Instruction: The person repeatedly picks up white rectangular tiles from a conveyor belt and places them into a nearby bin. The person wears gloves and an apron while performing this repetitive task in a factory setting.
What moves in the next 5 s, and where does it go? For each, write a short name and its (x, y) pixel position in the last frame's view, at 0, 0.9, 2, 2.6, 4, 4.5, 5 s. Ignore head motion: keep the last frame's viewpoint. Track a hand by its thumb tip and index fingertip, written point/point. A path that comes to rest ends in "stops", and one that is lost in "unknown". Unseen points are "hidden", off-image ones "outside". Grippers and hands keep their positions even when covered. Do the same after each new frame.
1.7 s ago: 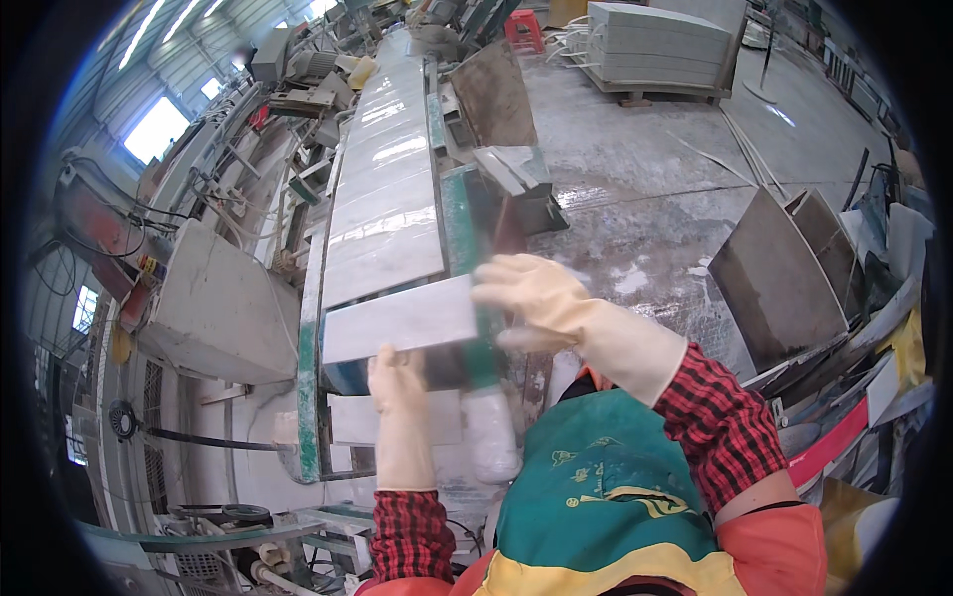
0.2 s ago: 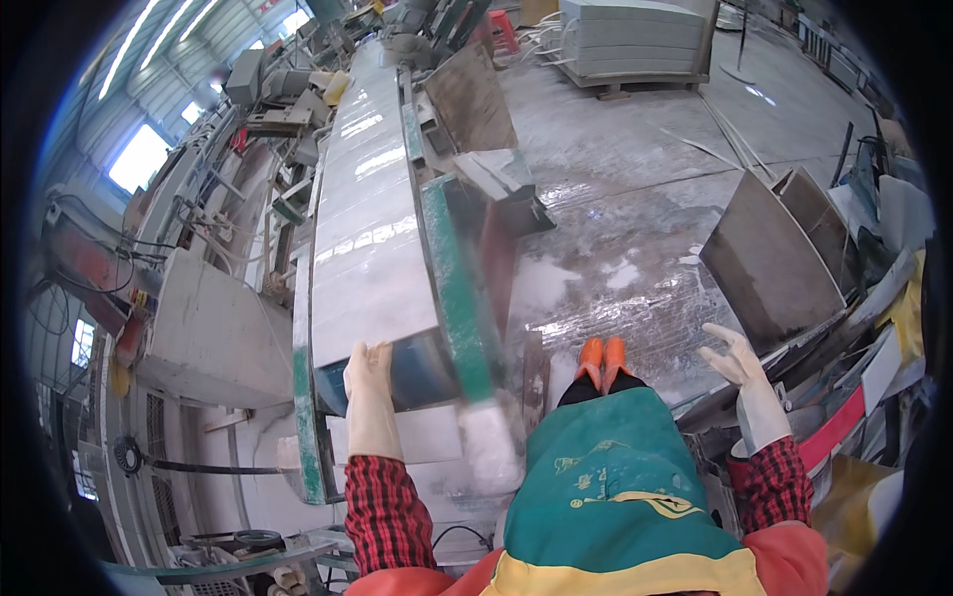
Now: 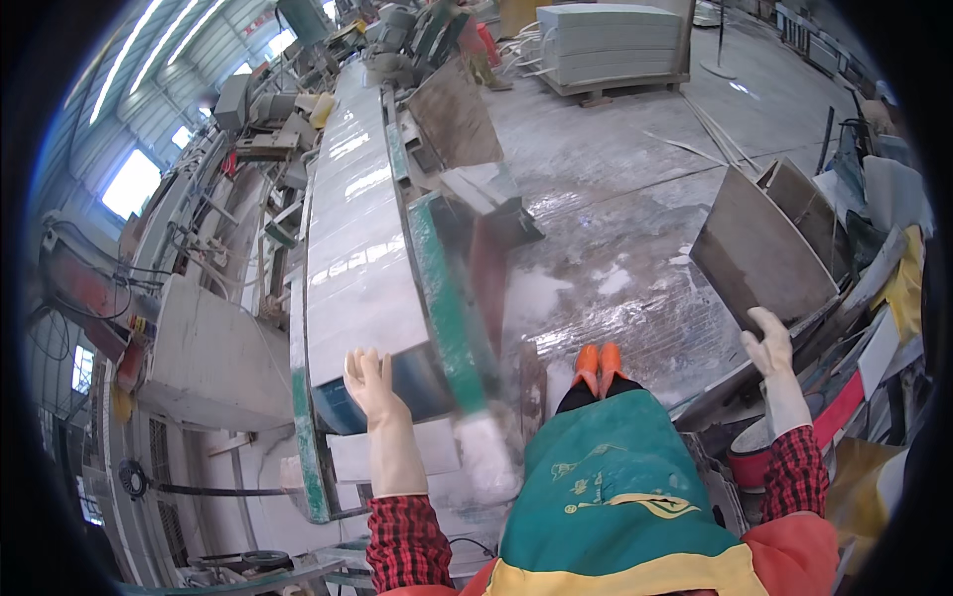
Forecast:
white rectangular tile: (368, 343) (360, 325) stops
left hand: (364, 355)/(356, 351) (469, 332)/(467, 307) (474, 335)/(463, 308) (477, 333)/(465, 306) (482, 333)/(471, 307) stops
right hand: (750, 337)/(755, 312) (858, 358)/(864, 362) (854, 367)/(864, 361) (851, 372)/(862, 365) (843, 380)/(858, 374) (841, 383)/(857, 376) (832, 393)/(856, 383)

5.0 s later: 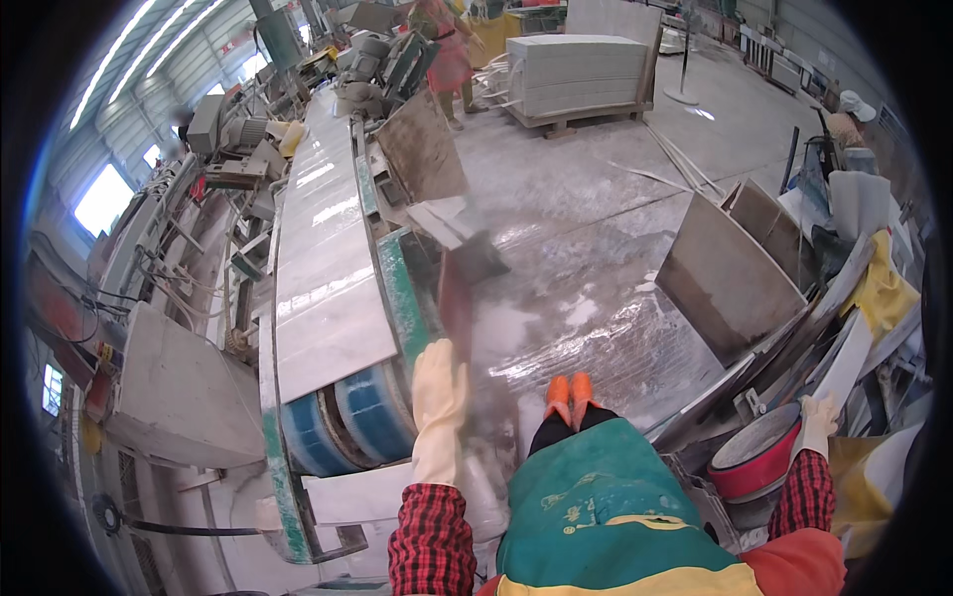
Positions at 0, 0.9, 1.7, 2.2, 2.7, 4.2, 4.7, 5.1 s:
white rectangular tile: (846, 362) (704, 265) (340, 403) (340, 394) (338, 393) (338, 385) stops
left hand: (457, 369)/(448, 350) (470, 346)/(464, 329) (334, 415)/(333, 410) (337, 400)/(330, 401) (333, 396)/(350, 406) (317, 404)/(332, 405) (316, 403)/(326, 404) (319, 400)/(338, 411)
right hand: (807, 398)/(830, 385) (715, 327)/(713, 276) (574, 364)/(556, 331) (641, 358)/(639, 328) (642, 364)/(640, 336) (826, 404)/(838, 394) (826, 406)/(836, 394) (827, 387)/(840, 382)

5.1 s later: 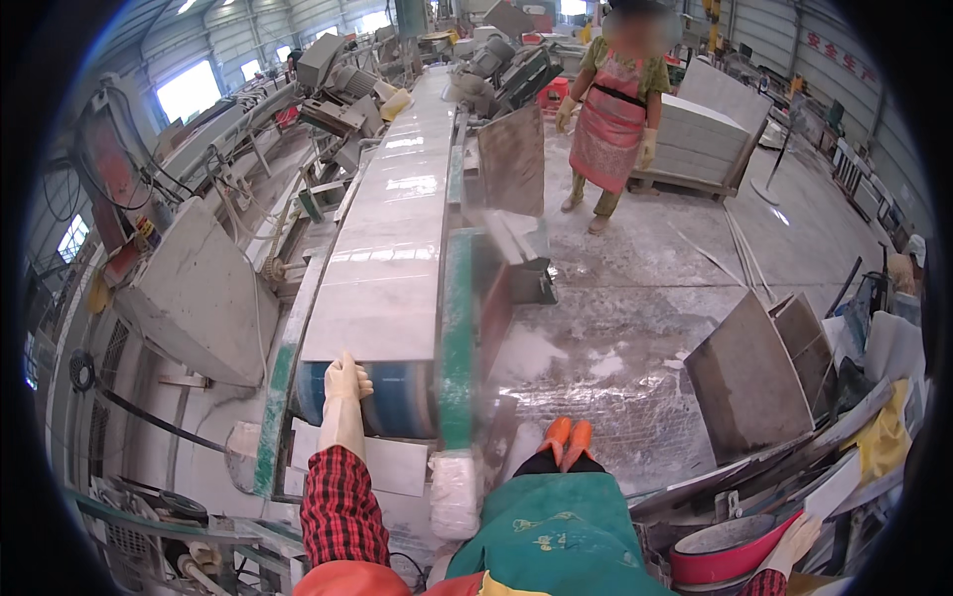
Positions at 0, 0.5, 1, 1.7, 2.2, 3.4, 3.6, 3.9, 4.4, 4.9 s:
white rectangular tile: (834, 489) (834, 489) (834, 489) (834, 489) (834, 489) (832, 479) (782, 371) (512, 368) (359, 379) (368, 354)
left hand: (346, 351)/(359, 367) (459, 358)/(450, 331) (474, 365)/(462, 340) (480, 367)/(481, 358) (483, 368)/(483, 352) (488, 368)/(488, 354) (498, 361)/(494, 338) (483, 383)/(492, 366) (350, 382)/(347, 374) (364, 354)/(355, 351)
right hand: (805, 518)/(817, 518) (812, 503)/(813, 515) (807, 502)/(818, 509) (803, 503)/(813, 512) (797, 507)/(810, 515) (837, 454)/(835, 450) (779, 423)/(785, 391) (583, 441)/(563, 383) (575, 408)/(567, 373) (667, 423)/(674, 395)

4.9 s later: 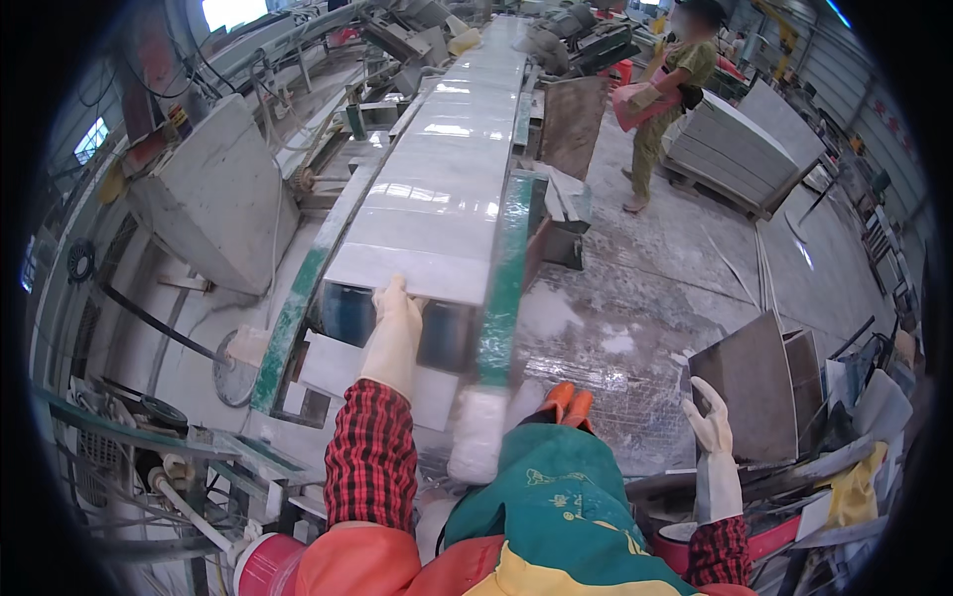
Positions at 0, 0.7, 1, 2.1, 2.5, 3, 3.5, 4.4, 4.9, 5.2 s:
white rectangular tile: (407, 274) (405, 270) (407, 268) (419, 248) stops
left hand: (400, 274)/(388, 270) (396, 271)/(391, 268) (390, 272)/(397, 285) (425, 277)/(397, 252) (531, 334)/(538, 309) (524, 334)/(531, 308) (515, 327)/(525, 303) (524, 329)/(533, 303) (523, 330)/(533, 310) (512, 335)/(525, 318)
right hand: (684, 406)/(694, 380) (691, 418)/(700, 392) (728, 447)/(738, 429) (770, 522)/(782, 524) (765, 526)/(778, 528) (757, 524)/(774, 524) (752, 525)/(768, 524) (748, 530)/(765, 529) (753, 527)/(780, 523) (743, 535)/(767, 522)

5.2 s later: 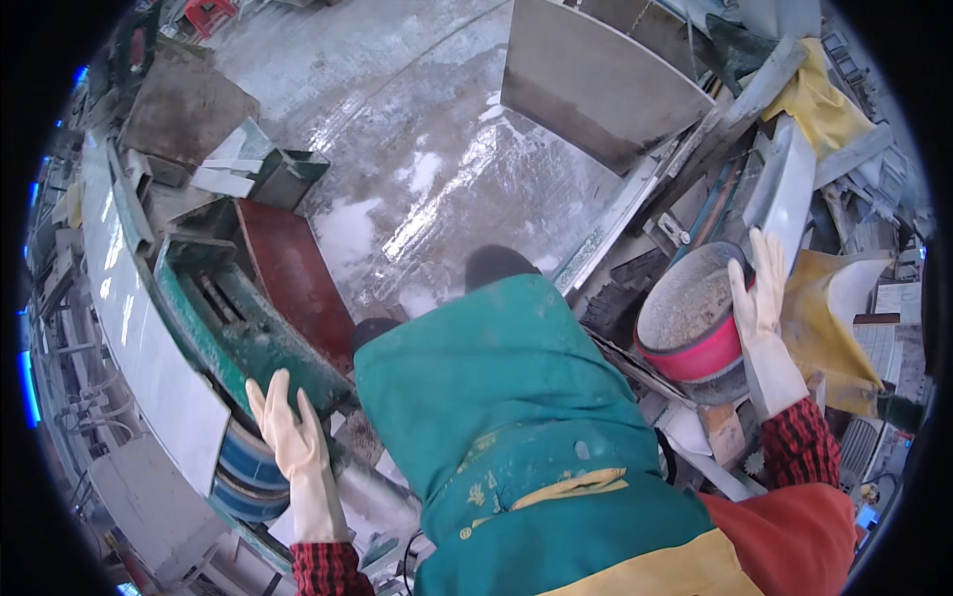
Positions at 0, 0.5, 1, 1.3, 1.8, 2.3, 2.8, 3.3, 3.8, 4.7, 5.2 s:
white rectangular tile: (788, 201) (788, 201) (788, 201) (788, 201) (788, 201) (792, 205) (563, 196) (230, 496) (224, 460) stops
left hand: (295, 398)/(282, 375) (297, 414)/(287, 385) (293, 413)/(286, 385) (297, 392)/(288, 370) (300, 379)/(289, 362) (305, 384)/(292, 367) (294, 399)/(274, 365) (242, 490)/(233, 474) (240, 462)/(236, 451) (233, 457)/(242, 448) (228, 463)/(244, 453)
right hand: (739, 266)/(758, 232) (747, 295)/(753, 262) (739, 298)/(748, 266) (724, 286)/(744, 260) (762, 224)/(782, 217) (770, 241)/(787, 226) (648, 301)/(641, 204) (276, 475)/(235, 471) (268, 439)/(255, 406) (253, 424)/(247, 406) (254, 424)/(247, 404)

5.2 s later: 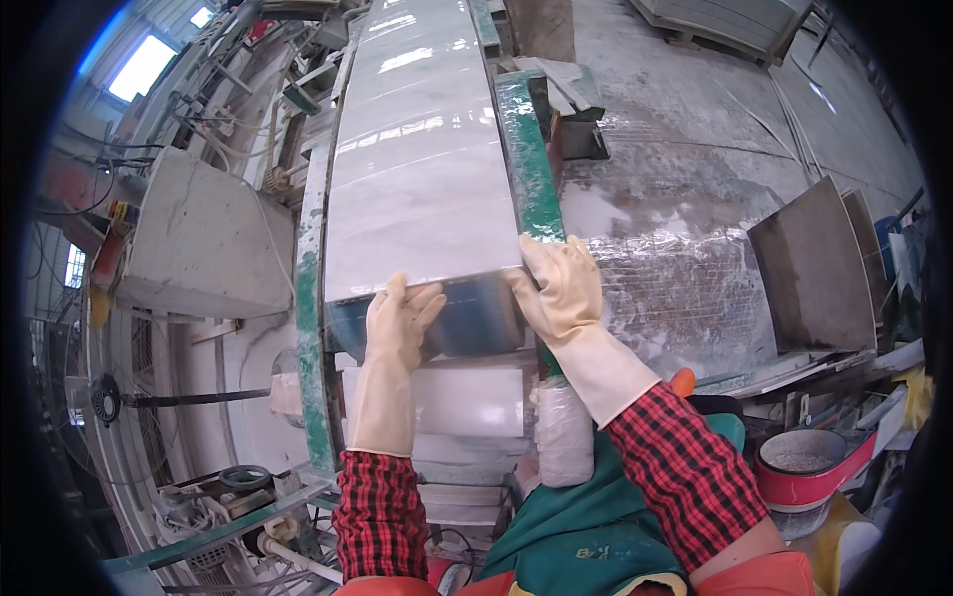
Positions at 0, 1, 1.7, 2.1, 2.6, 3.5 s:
white rectangular tile: (423, 259) (419, 252) (419, 224) stops
left hand: (397, 274)/(414, 283) (390, 267)/(410, 277) (384, 286)/(398, 278) (365, 366)/(375, 353) (390, 367)/(396, 351) (548, 274)/(549, 236)
right hand: (514, 271)/(530, 250) (511, 263)/(523, 248) (749, 310)/(766, 283) (840, 451)/(852, 455) (845, 422)/(851, 429) (827, 431)/(840, 435)

